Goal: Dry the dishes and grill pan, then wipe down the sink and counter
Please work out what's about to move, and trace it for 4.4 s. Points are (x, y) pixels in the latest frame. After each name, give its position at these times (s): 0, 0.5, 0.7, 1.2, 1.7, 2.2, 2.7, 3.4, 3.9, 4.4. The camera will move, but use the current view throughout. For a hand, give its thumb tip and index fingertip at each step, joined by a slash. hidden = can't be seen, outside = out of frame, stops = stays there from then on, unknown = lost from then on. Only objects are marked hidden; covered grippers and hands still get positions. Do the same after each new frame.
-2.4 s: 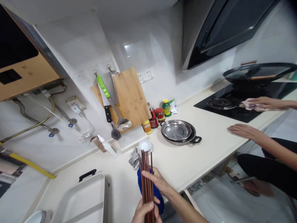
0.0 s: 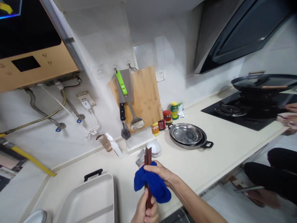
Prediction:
bundle of dark red-brown chopsticks: (148, 177) (145, 181) (140, 203) (153, 194) (148, 198) (143, 197) (146, 178) (139, 191) (149, 177) (147, 188)
blue cloth: (152, 183) (147, 192) (151, 195) (159, 191) (166, 174) (167, 183) (144, 194) (169, 157) (142, 193) (150, 160)
left hand: (145, 189)/(151, 206) (139, 188)/(141, 188) (133, 197)/(143, 210) (152, 213)/(154, 222) (147, 205)/(153, 215) (150, 204)/(149, 203) (147, 198)/(151, 202) (143, 200)/(150, 203) (147, 198)/(152, 204) (149, 200)/(155, 202)
right hand: (144, 171)/(140, 171) (143, 185)/(142, 186) (146, 204)/(141, 200) (149, 208)/(149, 208) (167, 164)/(165, 156) (166, 176)/(164, 174) (142, 185)/(142, 184) (174, 151)/(168, 153) (146, 190)/(144, 187) (157, 148)/(156, 150)

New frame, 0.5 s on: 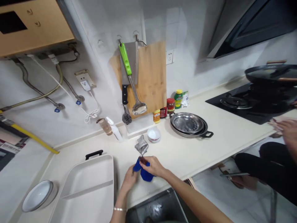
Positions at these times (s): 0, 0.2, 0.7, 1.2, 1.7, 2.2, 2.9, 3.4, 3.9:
bundle of dark red-brown chopsticks: (143, 162) (137, 179) (150, 172) (145, 176) (141, 175) (145, 159) (137, 169) (147, 158) (145, 168)
blue cloth: (144, 170) (148, 173) (155, 170) (163, 157) (163, 164) (142, 172) (169, 142) (141, 171) (149, 143)
left hand: (137, 167)/(139, 167) (131, 174)/(139, 185) (148, 187)/(149, 194) (144, 181)/(148, 189) (147, 180)/(146, 179) (144, 175)/(147, 179) (141, 177)/(146, 180) (145, 175)/(148, 180) (147, 177)/(151, 179)
right hand: (141, 165)/(140, 165) (142, 180)/(138, 177) (146, 183)/(146, 183) (165, 148)/(163, 141) (163, 158)/(162, 157) (141, 164)/(140, 164) (174, 136)/(168, 138) (144, 169)/(143, 166) (158, 132)/(157, 135)

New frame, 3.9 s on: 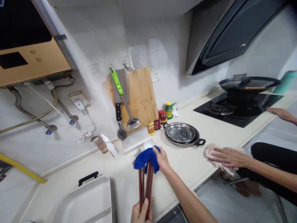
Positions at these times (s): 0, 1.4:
blue cloth: (147, 159) (170, 166)
right hand: (154, 147)/(154, 149) (177, 150)/(175, 152)

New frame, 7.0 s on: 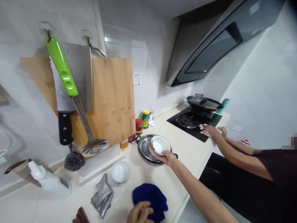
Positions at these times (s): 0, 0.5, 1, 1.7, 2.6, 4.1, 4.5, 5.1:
blue cloth: (151, 199) (151, 199) (151, 199) (151, 199) (151, 199) (151, 199) (151, 199) (154, 220)
stack of white bowls with dark rims: (160, 146) (152, 142) (154, 141) stops
right hand: (160, 154)/(162, 152) (152, 146)/(155, 145) (167, 152)/(166, 153) outside outside (194, 173)/(190, 170) (163, 144)/(162, 147) (159, 147)/(159, 145)

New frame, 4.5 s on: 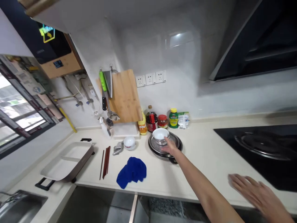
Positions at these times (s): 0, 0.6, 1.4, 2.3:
blue cloth: (132, 172) (131, 172) (119, 164) (122, 159)
stack of white bowls with dark rims: (161, 135) (162, 136) (141, 153) (139, 148)
right hand: (163, 137)/(165, 141) (165, 141)/(165, 139) (145, 155)/(145, 153) (172, 160)/(171, 163)

